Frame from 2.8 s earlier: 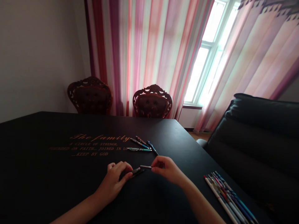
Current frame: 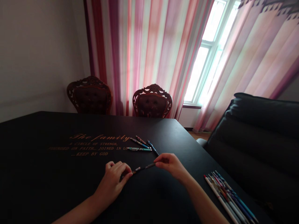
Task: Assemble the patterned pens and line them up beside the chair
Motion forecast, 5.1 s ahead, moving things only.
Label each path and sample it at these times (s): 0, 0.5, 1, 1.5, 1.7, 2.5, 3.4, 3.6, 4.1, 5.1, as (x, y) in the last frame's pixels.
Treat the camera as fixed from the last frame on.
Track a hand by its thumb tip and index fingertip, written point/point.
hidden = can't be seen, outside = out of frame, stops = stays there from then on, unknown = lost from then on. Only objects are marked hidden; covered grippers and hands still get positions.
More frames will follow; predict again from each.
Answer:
pink and black patterned pen barrel: (135, 171) (135, 171) (134, 167) (134, 168) (134, 168) (137, 170) (137, 168) (138, 169) (137, 168) (135, 162)
dark pen grip section: (151, 165) (151, 163) (159, 160) (158, 161) (158, 161) (150, 166) (147, 165) (149, 167) (149, 167) (148, 164)
gray pen refill: (140, 169) (138, 165) (147, 162) (146, 164) (146, 164) hidden hidden hidden hidden hidden
left hand: (132, 174)/(131, 175) (134, 178)/(130, 165) (129, 169)/(129, 170) (130, 170)/(130, 171) (131, 170)/(131, 171) (133, 173)/(135, 172) (132, 170)/(134, 170) (132, 170)/(135, 170) (132, 171)/(134, 168) (123, 158)/(127, 159)
right hand: (155, 166)/(155, 164) (154, 163)/(153, 162) (164, 160)/(163, 159) (162, 161)/(161, 159) (162, 161)/(161, 159) (153, 167)/(153, 164) (149, 164)/(150, 171) (150, 162)/(152, 173) (147, 170)/(148, 166) (148, 167)/(149, 165)

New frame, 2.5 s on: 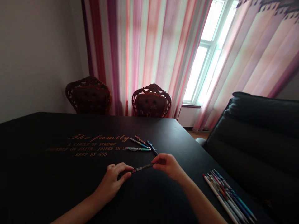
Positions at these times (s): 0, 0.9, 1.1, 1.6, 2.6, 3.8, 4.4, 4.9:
pink and black patterned pen barrel: (136, 170) (136, 168) (137, 169) (136, 168) (133, 162) (245, 199) hidden hidden
left hand: (132, 173)/(135, 172) (131, 170)/(134, 170) (131, 170)/(134, 170) (131, 171)/(133, 168) (122, 158)/(126, 159) (133, 166)/(138, 174) (132, 165)/(137, 175) (130, 168)/(129, 154)
right hand: (152, 167)/(152, 164) (148, 164)/(149, 171) (149, 162)/(151, 173) (146, 169)/(147, 166) (147, 167)/(148, 165) (255, 207)/(248, 203) (168, 160)/(166, 156) (161, 151)/(161, 162)

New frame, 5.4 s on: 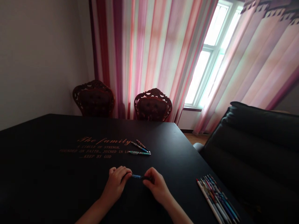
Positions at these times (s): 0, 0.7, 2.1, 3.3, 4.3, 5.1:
blue patterned pen barrel: (135, 176) (136, 174) (130, 170) (134, 179) stops
navy pen grip section: (145, 178) (145, 175) (152, 170) (154, 168) (148, 169) (140, 177)
gray pen refill: hidden hidden (143, 170) (141, 181) stops
left hand: (133, 174)/(134, 176) (132, 174)/(132, 175) (127, 170)/(126, 171) (132, 184)/(134, 184) (131, 174)/(133, 172) (133, 180)/(135, 177)
right hand: (144, 176)/(146, 180) (146, 175)/(147, 175) (154, 167)/(154, 169) (157, 166)/(156, 166) (153, 169)/(152, 168) (146, 177)/(146, 176)

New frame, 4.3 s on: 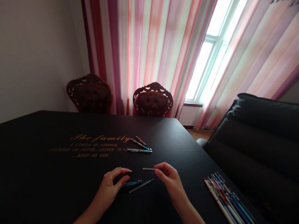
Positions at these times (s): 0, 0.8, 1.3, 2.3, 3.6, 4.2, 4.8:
blue patterned pen barrel: (133, 184) (133, 184) (133, 184) (133, 184) (126, 171) (133, 177) (132, 178)
navy pen grip section: (149, 169) (141, 178) (143, 176) (159, 166) (158, 166) (150, 173) (149, 177)
gray pen refill: (141, 185) (141, 185) (141, 185) (141, 173) (146, 167) hidden hidden
left hand: (130, 176)/(132, 173) (133, 182)/(134, 179) (134, 189)/(133, 184) (128, 180)/(127, 182) (124, 174)/(124, 173) (128, 180)/(128, 180) (129, 180)/(129, 179)
right hand: (155, 170)/(154, 168) (148, 178)/(147, 177) (148, 175)/(148, 174) (165, 162)/(163, 164) (163, 164)/(161, 164) (154, 173)/(154, 170) (153, 169)/(155, 185)

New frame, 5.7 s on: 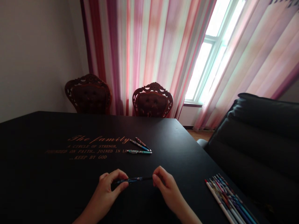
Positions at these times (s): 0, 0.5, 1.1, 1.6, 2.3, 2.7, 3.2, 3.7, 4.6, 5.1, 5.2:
blue patterned pen barrel: (131, 180) (131, 180) (133, 174) (133, 178) (208, 192) (206, 188) stops
navy pen grip section: (148, 179) (149, 177) (149, 175) (150, 179) (220, 210) hidden hidden hidden hidden hidden hidden
teal patterned pen barrel: (137, 152) (137, 152) (137, 152) (137, 152) (137, 152) (137, 152) (137, 152) (131, 177) (136, 178) stops
teal pen grip: (147, 152) (147, 152) (147, 152) (147, 152) (147, 152) (147, 152) hidden hidden (147, 177) stops
left hand: (129, 182)/(128, 182) (129, 183)/(128, 181) (121, 169)/(130, 171) (124, 171)/(131, 174) (125, 172)/(132, 173) (123, 172)/(132, 175) (123, 171)/(131, 175) (125, 179)/(128, 175) (129, 181)/(130, 180) stops
right hand: (153, 174)/(155, 183) (155, 172)/(155, 182) (153, 175)/(151, 177) (150, 180)/(150, 182) (225, 217)/(224, 220) (210, 200)/(211, 198) (144, 156)/(142, 151) (137, 176)/(138, 182) (147, 176)/(149, 180) (149, 174)/(150, 175) (149, 174)/(150, 175)

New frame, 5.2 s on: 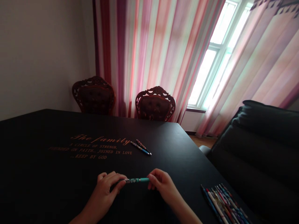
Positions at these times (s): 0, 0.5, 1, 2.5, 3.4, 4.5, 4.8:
teal patterned pen barrel: (132, 180) (124, 172) (129, 180) stops
teal pen grip: (144, 180) (156, 170) (143, 180) (137, 201) (135, 208) (129, 193) (131, 188)
black ink pen refill: hidden (143, 174) (139, 182) stops
white inner pen tube: hidden hidden hidden (133, 212) (140, 197) (148, 196) (144, 183)
left hand: (127, 183)/(129, 182) (122, 177)/(124, 174) (124, 189)/(127, 186) (139, 220)/(139, 197) (131, 216)/(138, 204) (125, 195)/(130, 193) (129, 193)/(131, 191)
right hand: (147, 177)/(148, 179) (159, 168)/(161, 170) (148, 178)/(148, 178) (139, 187)/(137, 192) (140, 190)/(141, 192) (155, 197)/(153, 188) (148, 188)/(149, 189)

